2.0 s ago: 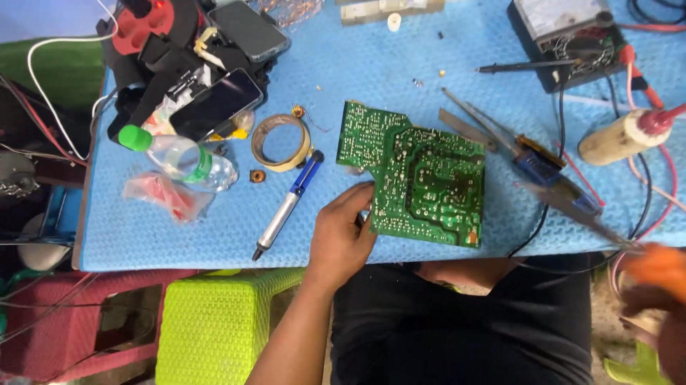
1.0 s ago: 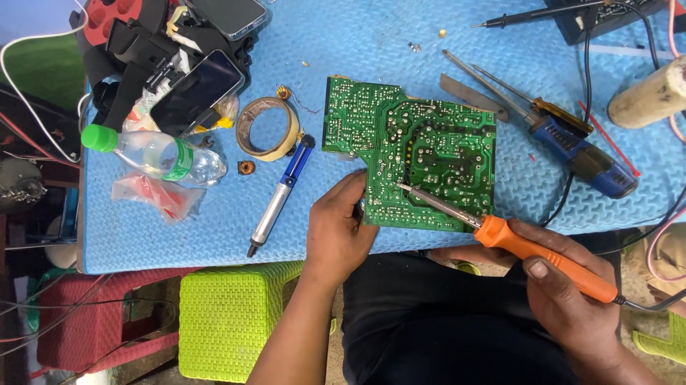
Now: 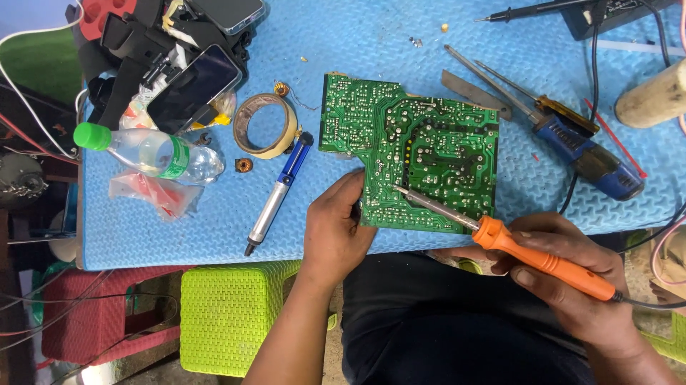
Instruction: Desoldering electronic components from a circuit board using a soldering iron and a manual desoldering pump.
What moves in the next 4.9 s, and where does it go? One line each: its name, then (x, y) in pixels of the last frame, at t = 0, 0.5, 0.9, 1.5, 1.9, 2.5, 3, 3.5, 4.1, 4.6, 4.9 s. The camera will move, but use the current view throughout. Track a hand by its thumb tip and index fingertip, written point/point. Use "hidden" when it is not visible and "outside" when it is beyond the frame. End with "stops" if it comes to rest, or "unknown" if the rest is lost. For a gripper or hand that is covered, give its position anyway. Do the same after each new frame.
orange-handled soldering iron: (499, 236) (496, 244) (494, 246) (502, 233) (499, 226) (497, 222) (494, 222) (493, 224) stops
left hand: (374, 204)/(380, 169) (375, 205)/(382, 172) (375, 206)/(382, 172) (371, 205)/(378, 168) (367, 200)/(379, 168) (365, 195)/(377, 165) (367, 195)/(376, 164) (367, 195)/(375, 162) (363, 197)/(375, 161) (361, 196)/(375, 160) (352, 216)/(365, 165)
right hand: (519, 278)/(519, 241) (509, 282)/(510, 252) (506, 284)/(506, 257) (521, 273)/(519, 234) (525, 266)/(534, 230) (520, 260)/(527, 226) (516, 260)/(523, 229) stops

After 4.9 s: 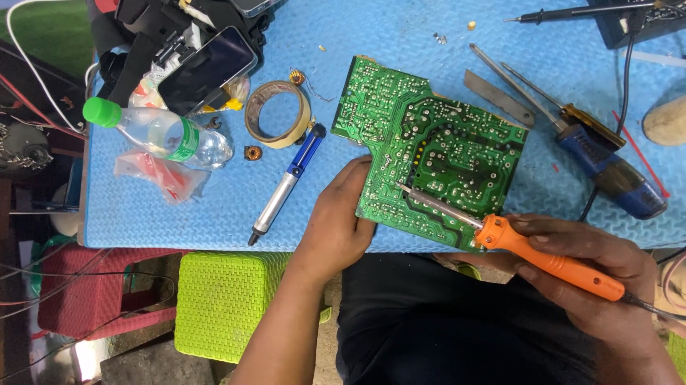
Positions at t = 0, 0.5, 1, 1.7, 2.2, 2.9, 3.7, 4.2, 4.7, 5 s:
green and brown circuit board: (430, 154) (430, 155) (431, 155) (430, 153) (428, 153) (429, 157) (438, 178) stops
orange-handled soldering iron: (503, 235) (503, 236) (503, 236) (506, 235) (518, 231) (537, 230) (545, 271) (534, 285) (501, 310) (498, 313)
left hand: (361, 214)/(379, 163) (364, 212)/(385, 164) (360, 222)/(375, 163) (363, 222)/(375, 162) (374, 209)/(390, 168) (393, 208)/(396, 186) (401, 223)/(399, 218) (398, 225)/(398, 220) (392, 228)/(394, 222) (393, 230)/(392, 224)
right hand: (526, 274)/(534, 243) (526, 275)/(535, 244) (529, 273)/(536, 243) (524, 272)/(536, 244) (538, 265)/(555, 238) (558, 269)/(576, 236) (564, 306)/(598, 284) (547, 327)/(582, 299) (502, 356)/(518, 331) (497, 358)/(513, 332)

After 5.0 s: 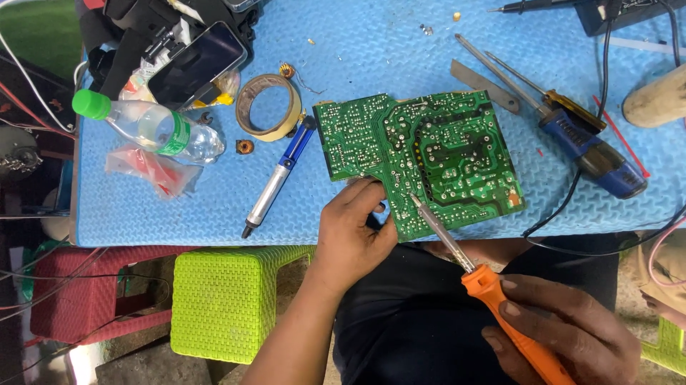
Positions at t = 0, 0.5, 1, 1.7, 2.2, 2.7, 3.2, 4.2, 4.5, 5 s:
green and brown circuit board: (422, 159) (422, 160) (422, 160) (428, 158) (437, 159) stops
orange-handled soldering iron: (488, 289) (489, 289) (488, 289) (499, 284) (583, 239) (616, 222) (615, 181) (605, 161) (585, 170) (567, 175)
small black capacitor: hidden hidden hidden hidden (367, 215) (383, 226) (440, 248) (521, 245) (505, 253) (494, 248)
left hand: (385, 214)/(384, 208) (386, 216)/(384, 209) (378, 221)/(372, 220) (380, 220)/(382, 212) (370, 225)/(365, 214) (396, 232)/(382, 224) (452, 261)/(431, 248) (476, 267)/(471, 252) (488, 275)/(485, 225) (481, 263)/(493, 231)
right hand: (488, 332)/(502, 305) (490, 334)/(506, 307) (489, 334)/(505, 307) (507, 329)/(521, 305) (589, 292)/(618, 277) (647, 293)/(644, 256) (606, 263)/(629, 241) (536, 272)/(619, 236) (518, 281)/(588, 241) (505, 285)/(556, 233)

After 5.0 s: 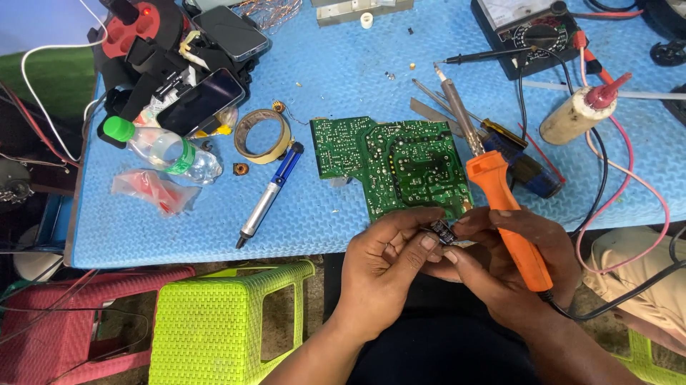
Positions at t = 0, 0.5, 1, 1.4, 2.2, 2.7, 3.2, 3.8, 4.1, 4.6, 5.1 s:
orange-handled soldering iron: (491, 174) (489, 175) (491, 172) (496, 169) outside outside outside outside outside outside hidden
small black capacitor: (443, 231) (446, 231) (446, 227) (447, 226) outside hidden hidden hidden hidden hidden hidden
left hand: (430, 237)/(439, 215) (435, 238)/(441, 216) (438, 236)/(442, 212) (440, 236)/(443, 213) (321, 194)/(306, 179) (329, 198)/(315, 184) (329, 198)/(321, 186) (336, 197)/(332, 186) (337, 196)/(333, 186) (339, 198)/(335, 186) (338, 195)/(344, 195)
right hand: (457, 265)/(487, 218) (454, 262)/(501, 215) (455, 255)/(499, 209) (457, 257)/(497, 208) outside outside outside outside outside outside (624, 221)/(623, 221)

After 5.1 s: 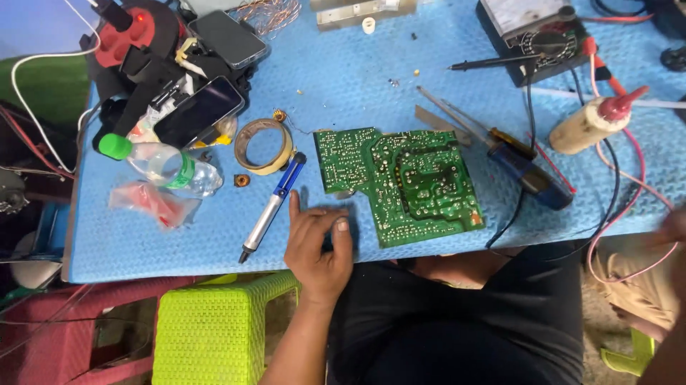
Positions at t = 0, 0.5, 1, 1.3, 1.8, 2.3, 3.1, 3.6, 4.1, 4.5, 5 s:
green and brown circuit board: (404, 182) (399, 186) (400, 181) (398, 181) (423, 175) (437, 168) (422, 213) (424, 238) (432, 237) (430, 234) (422, 218)
left hand: (339, 220)/(344, 218) (353, 203)/(315, 158) (360, 192)/(337, 153) (384, 208)/(342, 165) (406, 209)/(359, 152) (415, 212)/(371, 154) (335, 172)/(336, 163) (335, 182)/(336, 190) (350, 198)/(352, 169) (346, 187)/(348, 165) (338, 176)/(339, 156)
right hand: (628, 236)/(627, 235) (436, 237)/(435, 213) (446, 234)/(445, 208) (468, 224)/(457, 204) (471, 216)/(475, 192) (476, 209)/(502, 237) (492, 218)/(474, 199) (490, 228)/(469, 211) (500, 222)/(481, 210) (497, 219)/(475, 210) (500, 225)/(463, 198)

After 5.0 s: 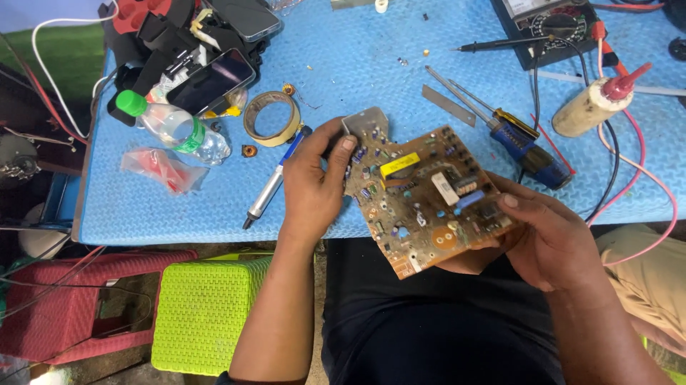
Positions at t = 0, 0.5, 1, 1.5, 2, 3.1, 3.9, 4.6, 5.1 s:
green and brown circuit board: (427, 194) (410, 170) (403, 162) (402, 158) stops
left hand: (349, 141)/(350, 124) (356, 112)/(360, 96) (362, 105)/(368, 92) (365, 104)/(367, 87) (402, 174)/(407, 140) (423, 194)/(428, 171) (363, 182)/(367, 145) (426, 187)/(419, 156) (435, 185)/(439, 162)
right hand: (504, 199)/(469, 175) (476, 208)/(459, 171) (454, 232)/(465, 173) (463, 230)/(468, 192) (475, 195)/(471, 166) (455, 193)/(453, 161) (468, 190)/(462, 160) (461, 193)/(461, 156) (472, 186)/(463, 159)

